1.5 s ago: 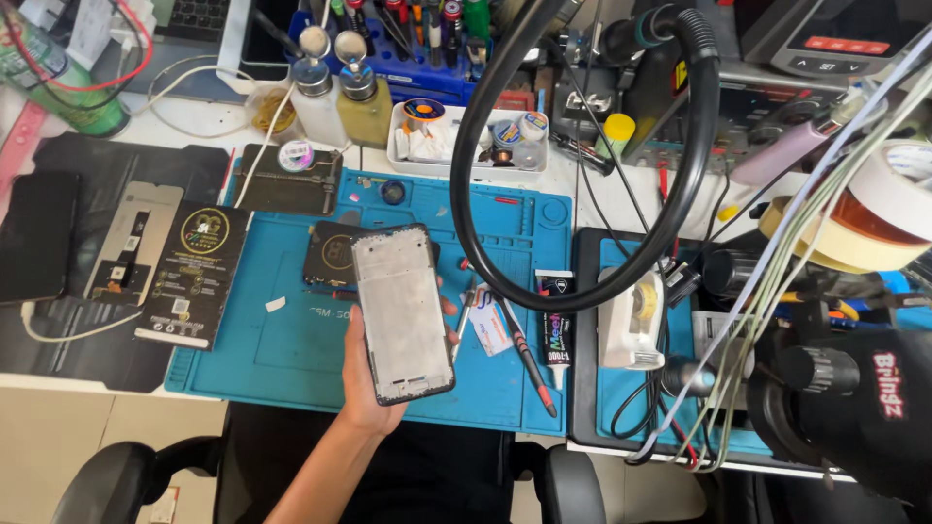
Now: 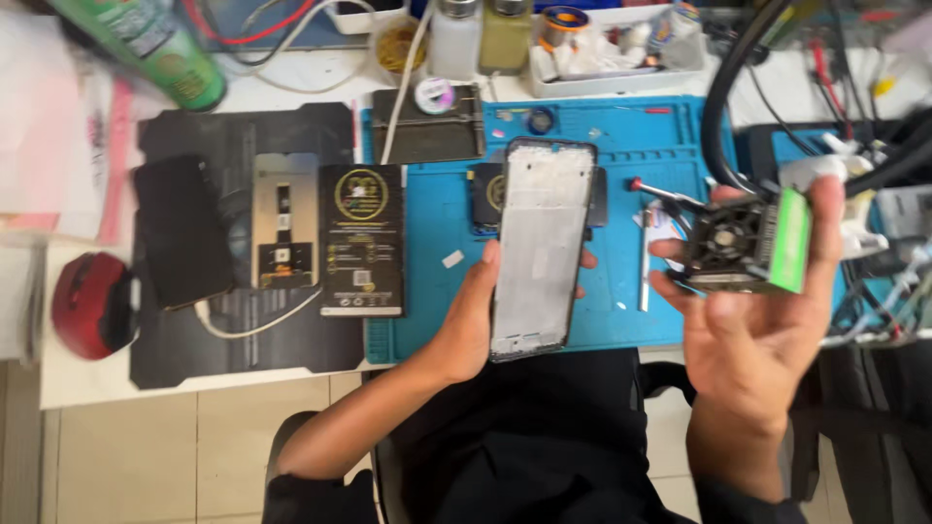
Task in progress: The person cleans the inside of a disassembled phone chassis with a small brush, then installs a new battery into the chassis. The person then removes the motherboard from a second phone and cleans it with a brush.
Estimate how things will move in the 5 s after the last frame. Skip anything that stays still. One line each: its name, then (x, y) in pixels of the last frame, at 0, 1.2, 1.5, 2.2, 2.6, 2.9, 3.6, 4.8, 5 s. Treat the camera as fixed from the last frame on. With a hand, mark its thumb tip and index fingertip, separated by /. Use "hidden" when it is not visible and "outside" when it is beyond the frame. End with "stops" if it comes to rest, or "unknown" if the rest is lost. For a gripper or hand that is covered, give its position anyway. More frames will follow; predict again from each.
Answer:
phone chassis with silver inner plate: (540, 249) (527, 230) (539, 242) (537, 238) (537, 240) (535, 244) (522, 239) (529, 250) (529, 253)
small green cooling fan: (743, 243) (644, 191) (657, 194) (658, 149) (633, 146) (612, 177) (550, 367) (528, 336) (538, 294)
left hand: (488, 243)/(571, 243) (486, 212)/(555, 218) (491, 220)/(569, 232) (489, 219)/(565, 228) (487, 223)/(566, 233) (483, 231)/(558, 243) (454, 222)/(552, 240) (461, 258)/(534, 259) (469, 257)/(532, 256)
right hand: (726, 293)/(841, 186) (627, 241)/(652, 143) (620, 248)/(695, 146) (622, 220)/(695, 109) (597, 208)/(670, 90) (581, 238)/(645, 121) (569, 399)/(559, 309) (556, 368)/(528, 302) (557, 327)/(546, 252)

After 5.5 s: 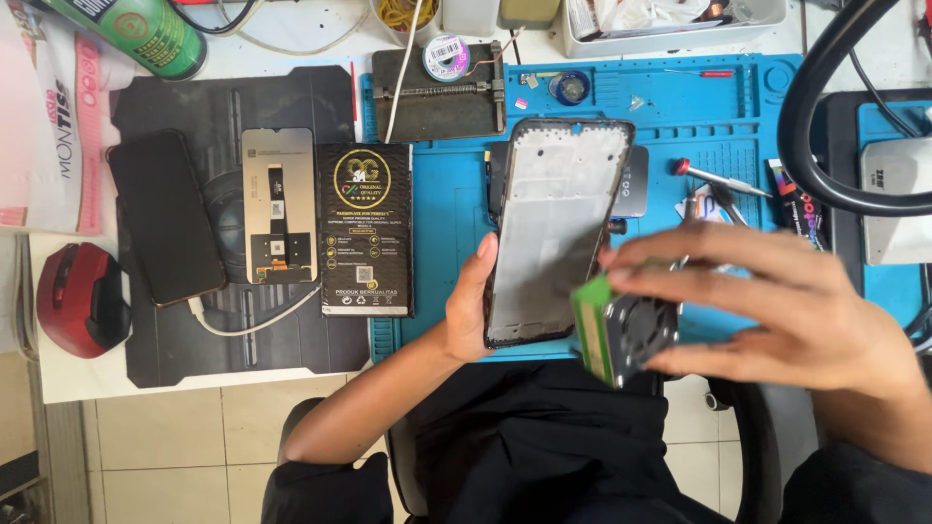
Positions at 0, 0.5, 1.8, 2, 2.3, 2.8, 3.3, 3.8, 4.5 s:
phone chassis with silver inner plate: (556, 231) (541, 225) (442, 250) (419, 318) (429, 370) (444, 372) (445, 336) (503, 244) (596, 259)
small green cooling fan: (626, 329) (637, 335) (676, 342) (694, 353) (663, 378) (649, 354) (608, 371) (614, 369) (622, 320)
left hand: (488, 236)/(570, 230) (478, 216)/(589, 226) (396, 330)/(490, 199) (392, 416)/(458, 239) (424, 463)/(447, 277) (463, 448)/(456, 269) (450, 427)/(463, 251) (446, 297)/(556, 226) (540, 265)/(611, 267)
right hand: (653, 370)/(627, 274) (665, 367)/(635, 273) (685, 378)/(693, 284) (684, 401)/(722, 295) (666, 425)/(688, 328) (638, 401)/(671, 304) (625, 418)/(617, 325) (637, 411)/(621, 322) (632, 362)/(652, 259)

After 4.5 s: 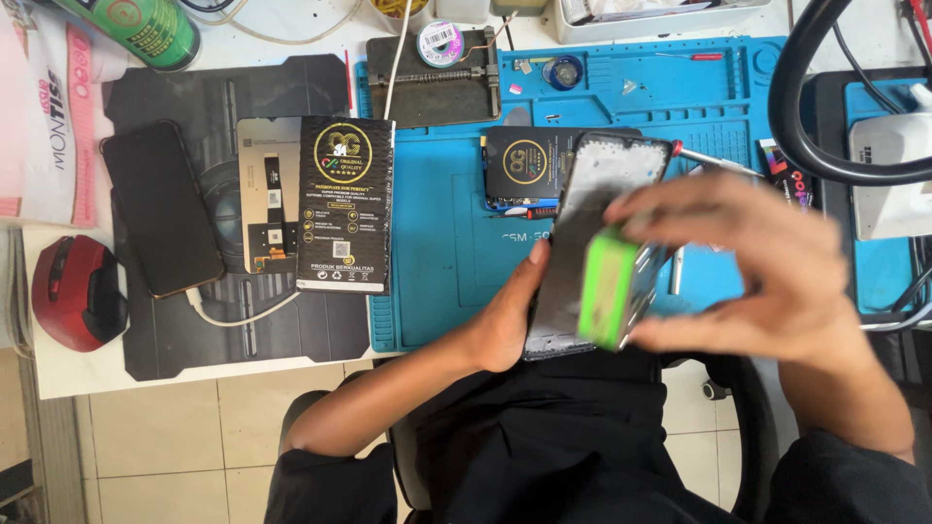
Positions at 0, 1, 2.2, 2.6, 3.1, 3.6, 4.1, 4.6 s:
phone chassis with silver inner plate: (590, 237) (476, 178) (454, 153) (466, 135) (496, 133) (423, 136) (456, 161) (468, 177)
small green cooling fan: (619, 288) (660, 161) (754, 113) stops
replacement screen with black and gold film: (542, 163) (542, 163) (542, 163) (562, 181) (574, 179) (646, 143) (893, 197) (899, 221)
left hand: (535, 243)/(605, 246) (427, 172)/(520, 160) (394, 176)/(486, 137) (403, 160)/(477, 112) (422, 159)/(475, 125) (412, 219)/(433, 114) (489, 255)/(419, 137) (502, 275)/(435, 148)
right hand: (630, 332)/(647, 228) (643, 211)/(682, 112) (609, 209)/(603, 126) (586, 210)/(567, 111) (592, 209)/(579, 112) (639, 179)/(742, 52) (769, 267)/outside (782, 298)/(923, 112)

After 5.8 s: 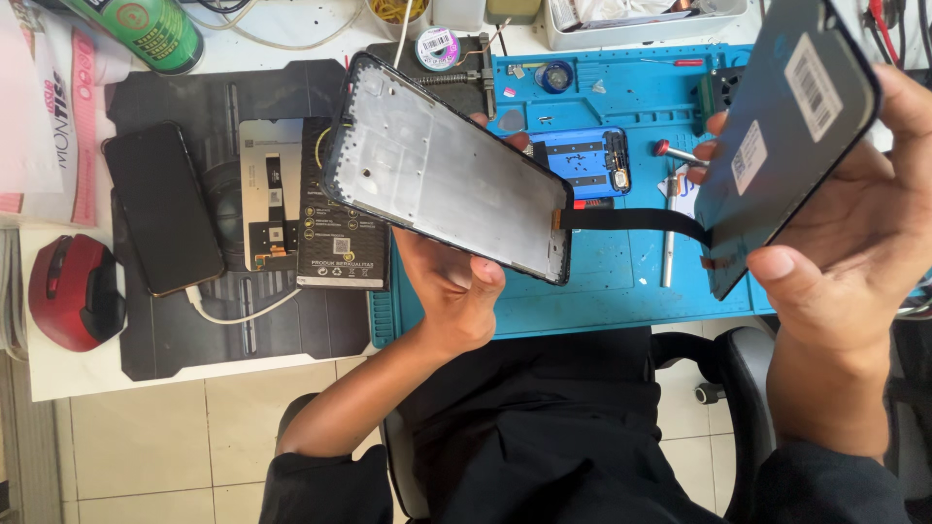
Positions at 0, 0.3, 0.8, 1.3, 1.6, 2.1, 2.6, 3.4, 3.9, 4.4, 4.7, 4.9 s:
phone chassis with silver inner plate: (450, 175) (454, 177) (478, 192) (510, 176) (500, 168) (468, 155) (450, 160) (442, 153) (440, 154) (457, 162) (466, 171) (468, 175)
replacement screen with black and gold film: (783, 143) (770, 145) (733, 135) (615, 142) (560, 157) (527, 150) (507, 143) (490, 129) (488, 130) (496, 138) (498, 143) (499, 146)
left hand: (497, 268)/(429, 143) (510, 271)/(429, 145) (539, 286)/(460, 154) (565, 273)/(451, 153) (559, 263)/(451, 148) (544, 261)/(443, 145) (537, 254)/(436, 148) (531, 247)/(434, 146) (530, 238)/(438, 141) (545, 244)/(470, 122) (557, 257)/(482, 123) (554, 264)/(477, 132)
right hand: (755, 258)/(851, 108) (744, 272)/(835, 116) (734, 243)/(780, 76) (644, 245)/(691, 58) (599, 257)/(654, 53) (556, 253)/(635, 57) (539, 251)/(619, 56) (522, 231)/(594, 47) (522, 226)/(598, 47) (529, 229)/(593, 35) (535, 237)/(593, 39) (534, 243)/(582, 36)

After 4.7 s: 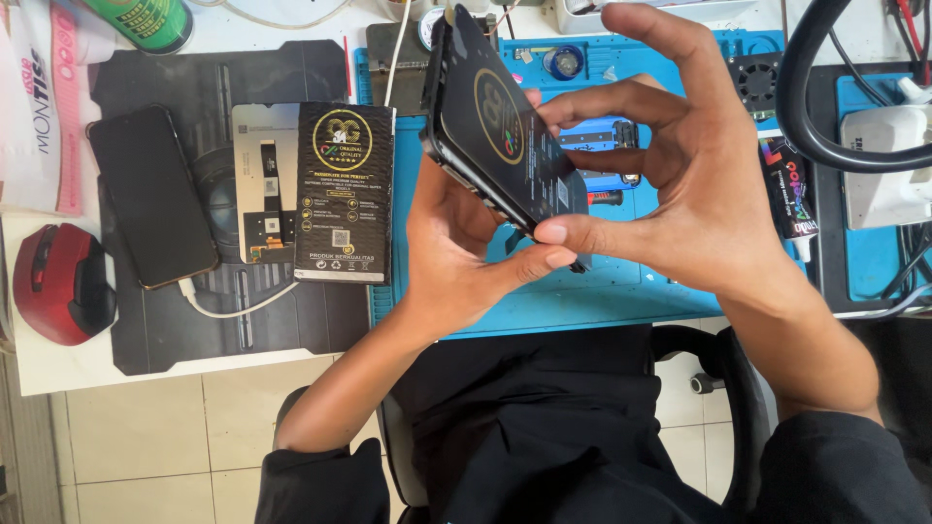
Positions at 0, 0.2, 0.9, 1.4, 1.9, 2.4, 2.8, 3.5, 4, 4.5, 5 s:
phone chassis with silver inner plate: (473, 163) (475, 167) (578, 207) (599, 242) (599, 241) (650, 252) (636, 325) (590, 318) (585, 323) (572, 318) (561, 317)
replacement screen with black and gold film: (510, 134) (511, 138) (601, 209) (618, 227) (621, 240) hidden hidden (605, 318) (604, 318) (602, 314) (597, 312)
left hand: (567, 255)/(491, 112) (564, 262)/(486, 122) (597, 299)/(547, 152) (620, 312)/(536, 144) (607, 302)/(508, 129) (454, 371)/(489, 119) (604, 449)/(606, 238) (595, 381)/(599, 241) (599, 375)/(600, 241) (596, 385)/(587, 233) (588, 382)/(577, 228)
right hand: (546, 235)/(615, 23) (544, 240)/(604, 20) (629, 217)/(620, 251) (628, 260)/(618, 266) (631, 241)/(625, 241) (608, 267)/(678, 189) (600, 312)/(624, 223) (605, 340)/(616, 225) (605, 360)/(627, 236) stops

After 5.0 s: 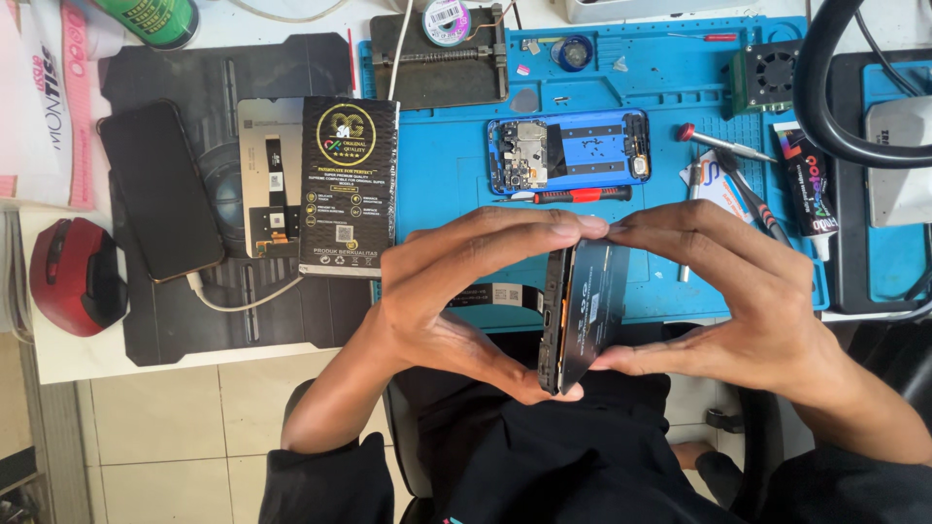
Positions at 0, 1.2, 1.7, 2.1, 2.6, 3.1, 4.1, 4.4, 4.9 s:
phone chassis with silver inner plate: (555, 313) (557, 305) (557, 305) (546, 297) (532, 291) (531, 279) stops
replacement screen with black and gold film: (591, 309) (593, 302) (592, 302) (597, 294) (588, 290) (593, 284) stops
left hand: (580, 379)/(568, 223) (579, 378)/(558, 221) (580, 376)/(560, 217) (575, 366)/(564, 208) (556, 360)/(564, 203) (537, 361)/(560, 196) (541, 351)/(567, 197) (543, 353)/(569, 204) (541, 357)/(567, 206)
right hand: (600, 357)/(628, 231) (596, 353)/(626, 227) (593, 354)/(612, 231) (596, 359)/(583, 271) (591, 354)/(572, 270) (592, 362)/(568, 271) (591, 353)/(571, 259) stops

